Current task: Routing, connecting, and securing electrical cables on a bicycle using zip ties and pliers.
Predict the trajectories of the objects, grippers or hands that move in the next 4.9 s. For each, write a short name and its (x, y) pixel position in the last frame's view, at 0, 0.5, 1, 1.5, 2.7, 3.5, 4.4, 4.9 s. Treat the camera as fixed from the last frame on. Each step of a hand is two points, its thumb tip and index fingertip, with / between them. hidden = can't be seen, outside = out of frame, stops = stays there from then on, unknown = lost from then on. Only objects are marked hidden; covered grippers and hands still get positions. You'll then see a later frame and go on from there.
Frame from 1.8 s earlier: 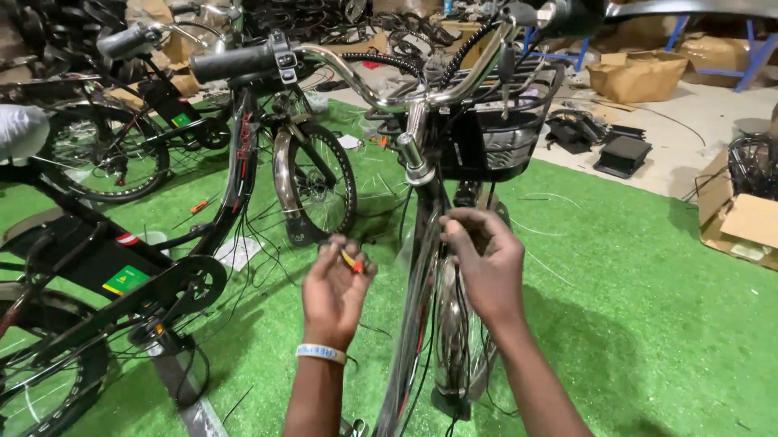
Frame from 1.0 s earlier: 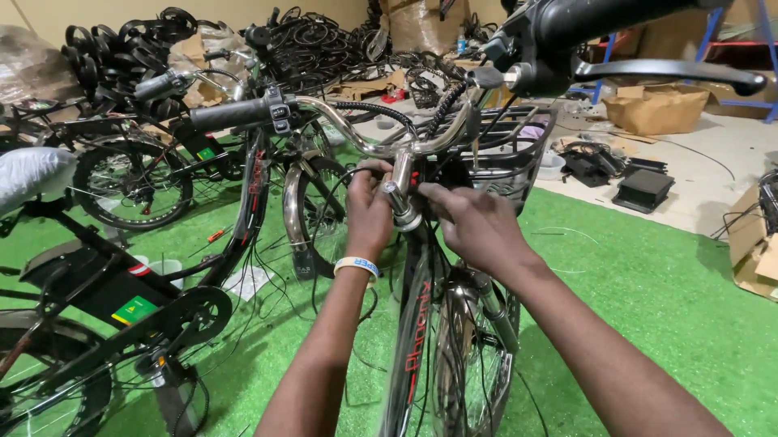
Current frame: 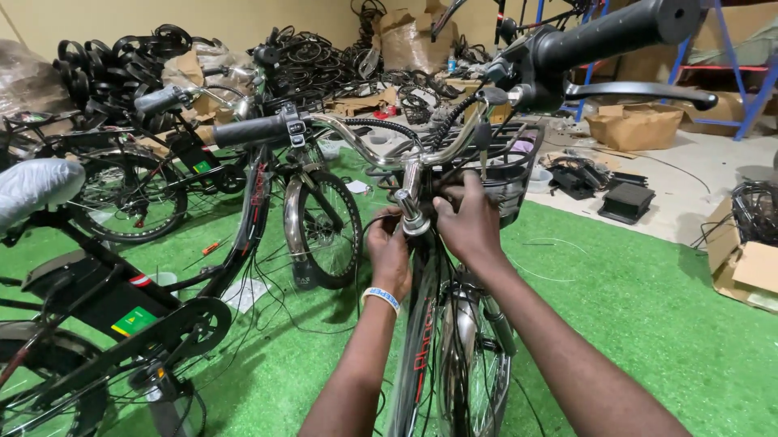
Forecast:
black cable with red connector: (378, 217) (379, 214) (370, 220) (362, 190) (383, 169) (379, 179) (377, 175) (377, 171)
left hand: (407, 215)/(397, 209) (419, 220)/(407, 208) (384, 226)/(372, 220) (395, 193)/(390, 187) (403, 195)/(408, 191) (412, 197)/(410, 186) (405, 197)/(403, 179) (409, 191)/(407, 181)
right hand: (439, 203)/(455, 183) (422, 194)/(442, 184) (427, 196)/(431, 204) (431, 195)/(431, 197) (438, 186)/(439, 179) (433, 186)/(440, 189) (433, 189)/(430, 188) (432, 191)/(428, 188)

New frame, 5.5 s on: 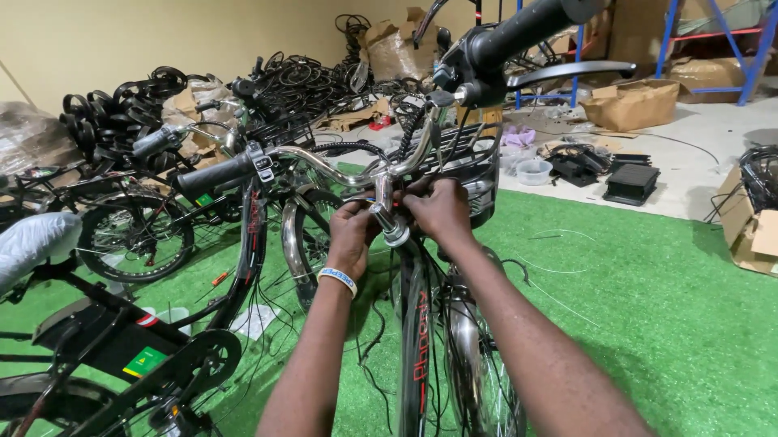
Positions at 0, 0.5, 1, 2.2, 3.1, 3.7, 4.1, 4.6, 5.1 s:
left hand: (381, 207)/(375, 195) (385, 214)/(378, 194) (387, 217)/(381, 198) (385, 224)/(382, 200) (399, 215)/(392, 201) (385, 219)/(389, 200) (385, 220)/(391, 203) (385, 219)/(390, 211) (382, 223)/(388, 205)
right hand: (412, 201)/(408, 196) (410, 199)/(427, 195) (413, 207)/(433, 198) (416, 193)/(441, 181) (410, 203)/(443, 178) (410, 204)/(441, 187) stops

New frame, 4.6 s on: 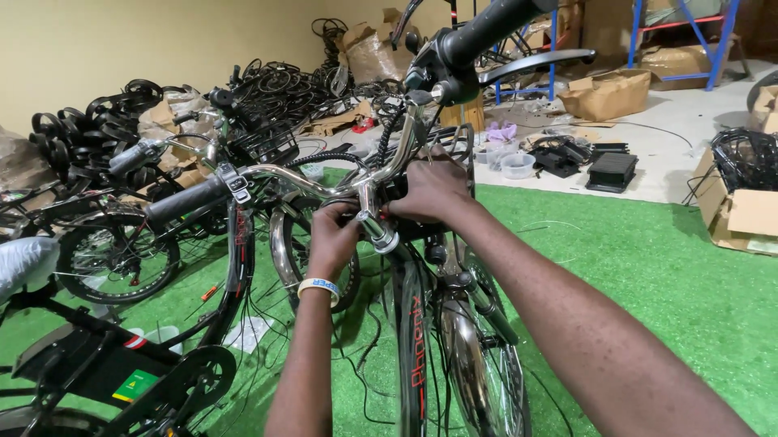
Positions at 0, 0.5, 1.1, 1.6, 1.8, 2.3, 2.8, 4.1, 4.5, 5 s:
left hand: (363, 223)/(367, 214) (359, 227)/(365, 209) (371, 224)/(363, 199) (364, 230)/(351, 201) (368, 225)/(352, 198) (371, 229)/(355, 198) (364, 230)/(360, 203) (367, 214)/(367, 202) stops

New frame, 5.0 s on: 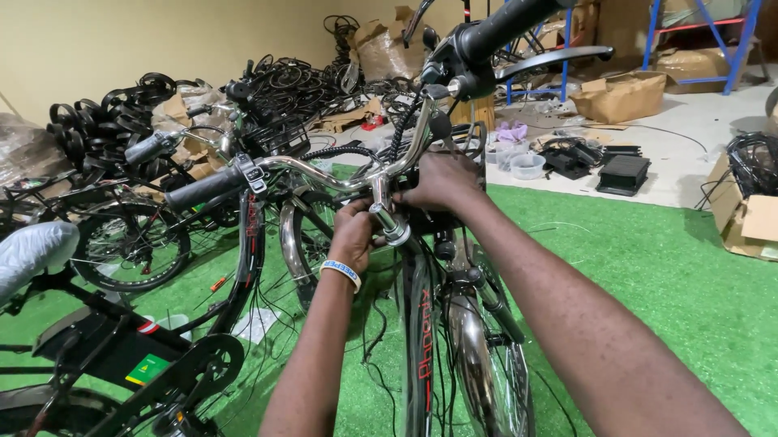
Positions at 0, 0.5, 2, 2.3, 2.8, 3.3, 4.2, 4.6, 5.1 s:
black cable with red connector: (353, 203) (360, 201) (353, 202) (352, 197) (352, 204) (377, 227) (358, 214) (343, 217) (345, 224)
left hand: (378, 218)/(382, 200) (378, 212)/(374, 193) (385, 219)/(381, 198) (380, 220)/(376, 194) (384, 216)/(379, 200) (388, 221)/(388, 217) (373, 222)/(373, 198) (382, 216)/(397, 207) (388, 223)/(402, 215)
right hand: (403, 201)/(428, 184) (413, 197)/(429, 180) (406, 203)/(430, 179) (406, 201)/(432, 186) (406, 204)/(430, 187) (399, 194)/(431, 178) (415, 197)/(435, 183) (421, 188)/(432, 156) (414, 223)/(409, 208)

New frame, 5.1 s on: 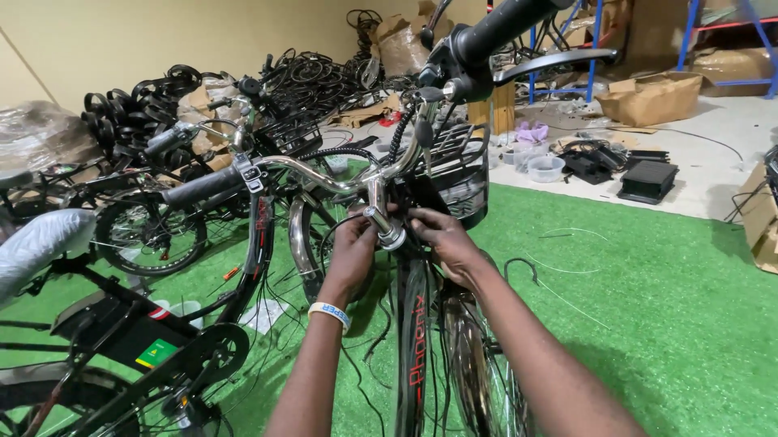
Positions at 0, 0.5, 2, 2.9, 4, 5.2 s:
black cable with red connector: (340, 225) (362, 237) (349, 273) (365, 263) hidden hidden
thin black cable: hidden hidden hidden hidden (398, 392) (376, 265)
left hand: (382, 225)/(396, 217) (384, 240)/(381, 218) (377, 271)/(390, 257) (385, 287)/(388, 281) outside (392, 277)/(397, 277)
right hand: (412, 225)/(409, 210) (419, 237)/(412, 230) (439, 266)/(436, 261) (440, 273)/(426, 260) (346, 349)/(384, 310) (394, 329)/(405, 304)

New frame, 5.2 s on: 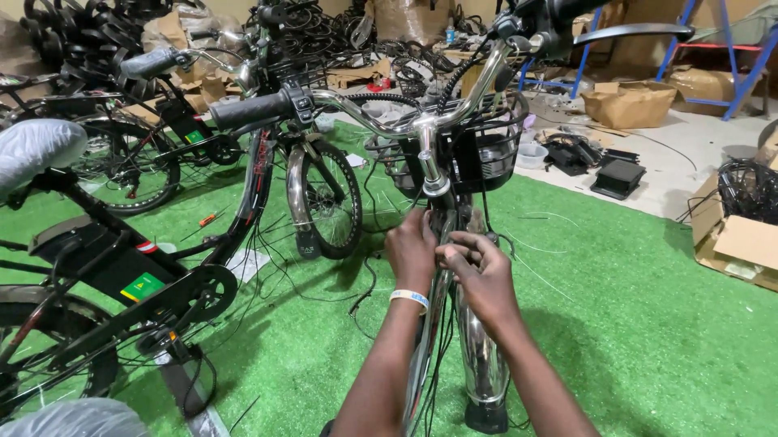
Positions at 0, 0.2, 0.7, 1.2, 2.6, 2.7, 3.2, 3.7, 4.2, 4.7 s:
thin black cable: (413, 204) (411, 201) (408, 219) (412, 198) (407, 199) (407, 199) (420, 190) (413, 161) (403, 134) (420, 165)
left hand: (428, 217)/(431, 218) (425, 218)/(422, 223) (412, 238)/(415, 235) (409, 207)/(407, 209) (423, 199)/(424, 197) (424, 200)/(426, 201) (425, 197)/(420, 195) (417, 142)/(414, 140) (424, 154)/(426, 137) (429, 167)/(421, 158)
right hand: (448, 252)/(454, 235) (449, 252)/(453, 237) (467, 264)/(468, 250) (448, 197)/(442, 157) (428, 220)/(447, 157) (422, 214)/(447, 152) (452, 167)/(444, 161) (446, 171)/(446, 169) (451, 170)/(451, 163) (454, 177)/(451, 174)

